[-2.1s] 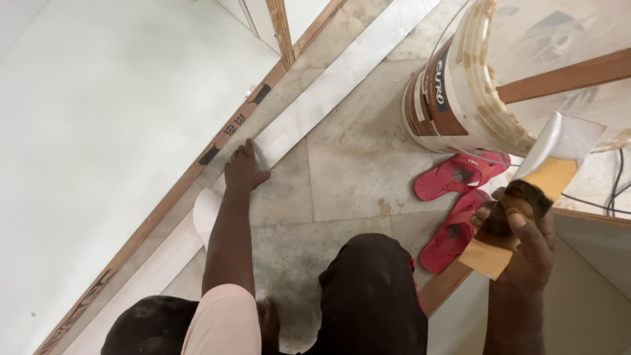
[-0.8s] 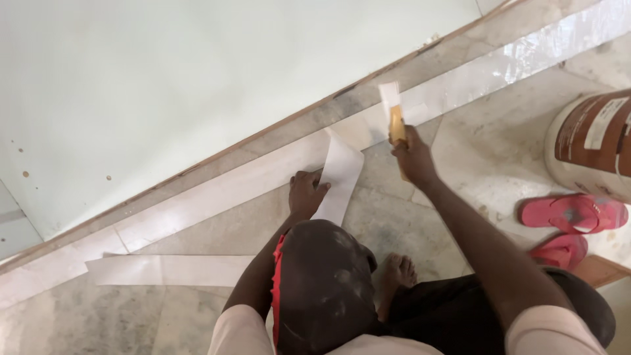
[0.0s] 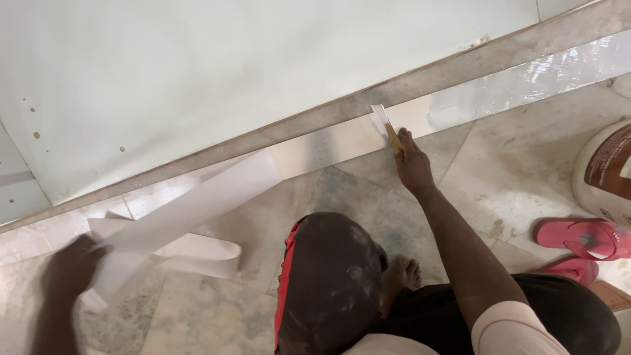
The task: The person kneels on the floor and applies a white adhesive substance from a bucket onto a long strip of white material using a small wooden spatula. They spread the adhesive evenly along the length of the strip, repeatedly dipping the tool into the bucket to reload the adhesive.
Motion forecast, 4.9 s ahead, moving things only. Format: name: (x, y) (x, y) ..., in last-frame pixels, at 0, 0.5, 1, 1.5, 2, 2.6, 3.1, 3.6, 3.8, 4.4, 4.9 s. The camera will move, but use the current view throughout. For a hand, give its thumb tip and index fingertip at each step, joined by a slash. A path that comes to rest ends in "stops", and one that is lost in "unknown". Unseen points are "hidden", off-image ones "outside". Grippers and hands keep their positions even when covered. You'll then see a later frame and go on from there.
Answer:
gold flat spatula: (388, 130) (399, 132) (402, 150) (450, 152) outside outside outside outside outside outside hidden
white adhesive bucket with brown label: (605, 170) (605, 170) (605, 170) (605, 170) (605, 170) outside (621, 269) (590, 274) (604, 277) (604, 280) (617, 316)
long glossy laminate strip: (424, 115) (424, 115) (424, 115) (409, 142) (506, 180) stops
long white flexible strip: (177, 217) (97, 257) (308, 300) stops
left hand: (101, 250)/(92, 246) (54, 281)/(43, 274) (306, 179)/(310, 154) (326, 171)/(325, 150) (625, 225)/(580, 219) outside outside/(623, 288) (604, 264)/(595, 264) (569, 287)/(588, 262) (340, 292)/(334, 279) outside/(616, 239)
right hand: (399, 151)/(400, 133) (406, 155)/(410, 135) (402, 161)/(399, 149) (448, 162)/(447, 148) outside outside unknown

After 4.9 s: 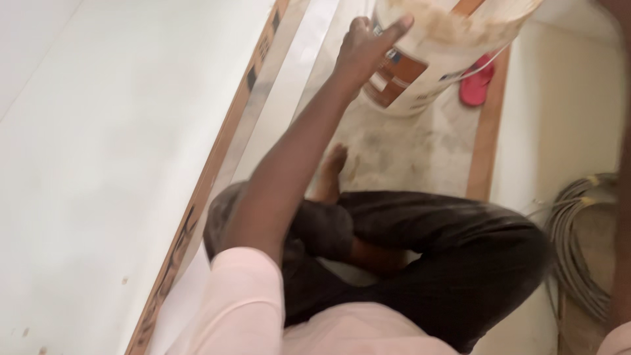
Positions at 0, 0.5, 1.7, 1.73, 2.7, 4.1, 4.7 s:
gold flat spatula: hidden hidden hidden hidden (495, 30) outside (284, 133)
white adhesive bucket with brown label: (434, 54) (433, 66) (474, 123) (477, 122) (465, 40) (420, 82) (420, 82)
long glossy laminate strip: (288, 84) (288, 84) (288, 84) (288, 84) (288, 84) (294, 89) (255, 142)
left hand: (409, 24)/(372, 26) (389, 67)/(350, 30) (403, 171)/(366, 117) (405, 171)/(367, 117) (425, 30)/outside (266, 211)/(238, 176) (263, 221)/(229, 194)

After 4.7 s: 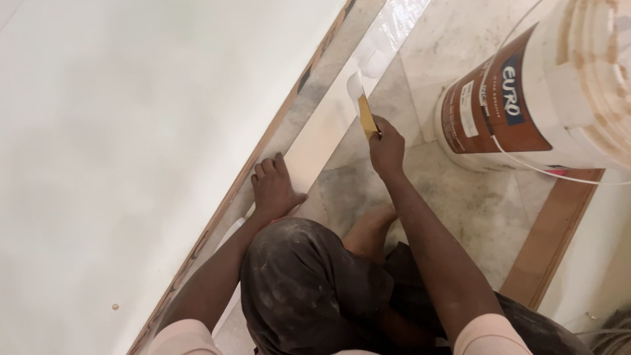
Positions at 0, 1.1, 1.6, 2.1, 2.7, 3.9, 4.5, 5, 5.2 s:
gold flat spatula: (364, 108) (341, 136) (374, 151) (387, 170) (369, 104) (390, 59) (396, 66) (372, 67) (377, 61)
long glossy laminate strip: (333, 118) (346, 107) (347, 107) (343, 103) (342, 95) (360, 81) (362, 74) (363, 81) (359, 77)
left hand: (305, 199)/(277, 156) (302, 158)/(306, 146) (308, 160)/(312, 143) (293, 125)/(310, 131) (306, 126)/(312, 115) (304, 133)/(310, 124) (304, 133)/(311, 123) (307, 134)/(315, 127) (302, 131)/(308, 123)
right hand: (375, 135)/(371, 117) (348, 169)/(344, 147) (392, 161)/(372, 148) (405, 160)/(383, 158) (388, 114)/(378, 106) (401, 84)/(396, 73) (407, 89)/(404, 78) (387, 87)/(381, 75) (394, 87)/(386, 76)

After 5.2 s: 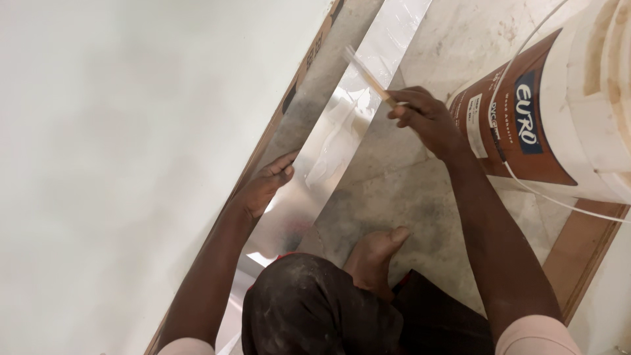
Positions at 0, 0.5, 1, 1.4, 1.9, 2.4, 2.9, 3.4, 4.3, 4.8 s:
gold flat spatula: (375, 84) (375, 135) (390, 159) (360, 117) (343, 123) (372, 165) (356, 157) (359, 124) (357, 171) (343, 141)
left hand: (295, 168)/(304, 153) (296, 164)/(305, 150) (295, 163)/(306, 149) (300, 165)/(310, 150) (301, 164)/(311, 150) (300, 160)/(310, 146) (301, 159)/(309, 144) (310, 168)/(320, 145) (294, 155)/(304, 146) (294, 169)/(305, 148)
right hand: (394, 113)/(386, 99) (389, 147)/(377, 136) (401, 169)/(395, 156) (381, 138)/(376, 124) (367, 144)/(359, 129) (391, 190)/(385, 169) (370, 180)/(363, 162) (371, 149)/(367, 133) (381, 197)/(375, 177) (366, 163)/(359, 145)

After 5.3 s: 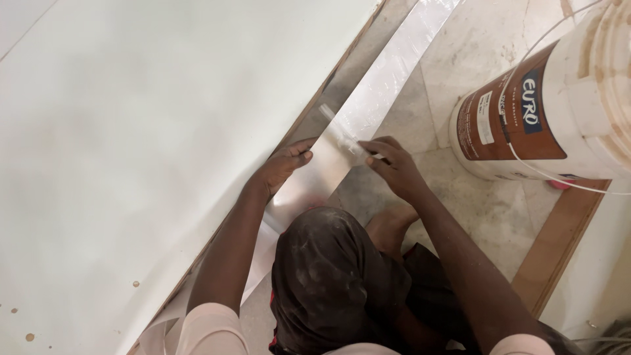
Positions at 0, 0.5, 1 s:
gold flat spatula: (350, 140) (383, 165) (361, 139)
right hand: (367, 161)/(362, 146) (396, 189)/(391, 174) (373, 164)/(368, 149)

